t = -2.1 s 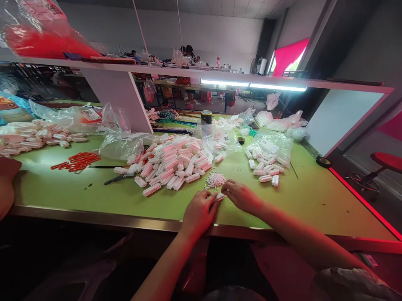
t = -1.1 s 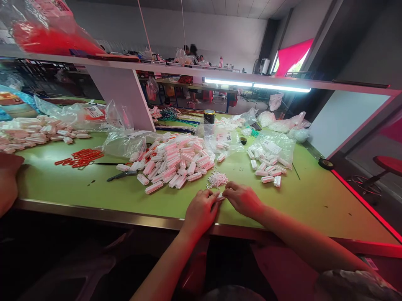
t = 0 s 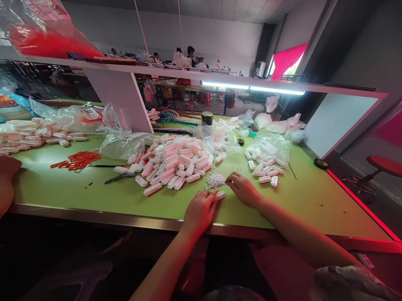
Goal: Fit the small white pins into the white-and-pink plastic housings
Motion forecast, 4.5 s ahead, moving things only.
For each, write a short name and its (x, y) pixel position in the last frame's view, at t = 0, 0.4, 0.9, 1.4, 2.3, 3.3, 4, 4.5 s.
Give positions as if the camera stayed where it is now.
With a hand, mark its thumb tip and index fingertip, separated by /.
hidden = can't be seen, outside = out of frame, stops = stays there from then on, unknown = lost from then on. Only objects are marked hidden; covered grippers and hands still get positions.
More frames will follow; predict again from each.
white-and-pink plastic housing: (219, 196) (217, 197) (218, 196) (216, 198) (219, 195) (246, 169) (239, 175) (219, 193)
left hand: (216, 200)/(218, 189) (217, 201)/(218, 197) (217, 200)/(218, 198) (217, 201)/(218, 197) (215, 200)/(219, 190) (205, 146)/(208, 146) (215, 152)/(217, 144) (217, 196)/(219, 188)
right hand: (227, 182)/(226, 185) (224, 195)/(222, 198) (224, 194)/(221, 197) (224, 201)/(219, 200) (226, 192)/(218, 191) (247, 178)/(245, 176) (245, 180)/(241, 177) (226, 198)/(223, 191)

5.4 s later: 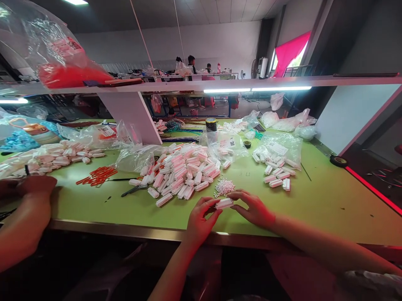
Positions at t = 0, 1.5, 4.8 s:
white-and-pink plastic housing: (224, 203) (225, 213) (233, 208)
thin black pen-like tool: (121, 179) (121, 179) (221, 198)
left hand: (220, 209)/(221, 201) (225, 214)/(225, 211) unknown
right hand: (233, 206)/(227, 197) (232, 203)/(233, 207) (244, 198)/(241, 199)

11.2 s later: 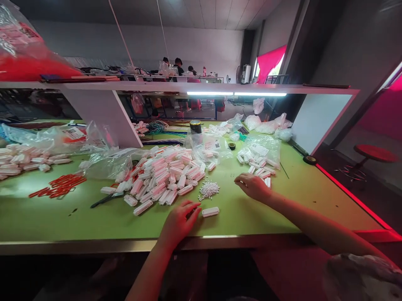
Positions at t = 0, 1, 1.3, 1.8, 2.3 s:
white-and-pink plastic housing: (210, 212) (203, 205) (205, 207) (206, 210) (206, 211)
left hand: (199, 208)/(202, 205) (193, 215)/(202, 209) (200, 212)/(202, 206) (202, 214)/(203, 211) (203, 215)/(204, 211)
right hand: (237, 182)/(234, 184) (212, 198)/(212, 200) (213, 194)/(211, 198) (212, 201)/(211, 205) (212, 204)/(211, 209)

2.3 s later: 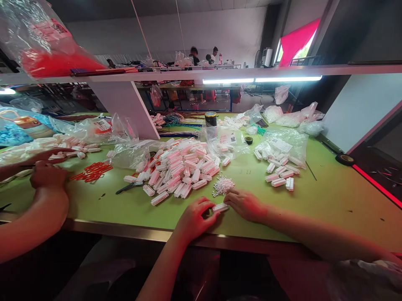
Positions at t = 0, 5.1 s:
black smartphone: (378, 63) (279, 60)
right hand: (227, 202)/(226, 206) (275, 75)/(289, 34)

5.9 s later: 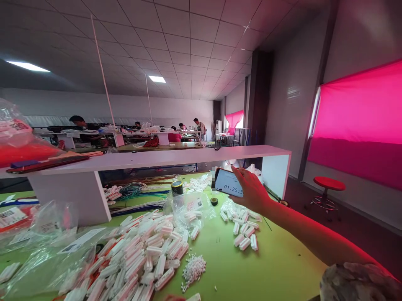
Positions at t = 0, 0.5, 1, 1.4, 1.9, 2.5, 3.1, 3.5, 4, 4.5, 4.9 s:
black smartphone: (232, 183) (194, 256) (192, 260) (192, 261) (206, 266) (213, 271) (203, 265) (196, 254) (197, 266) (204, 280) (202, 280)
right hand: (230, 195)/(231, 165) (196, 279)/(193, 227) (219, 225)/(213, 226) (219, 231)/(215, 234) (205, 236)/(202, 237) (193, 248)/(194, 247) (203, 235)/(202, 250) (213, 232)/(194, 256) (209, 235)/(193, 259) (197, 244)/(197, 240) (202, 236)/(199, 240)

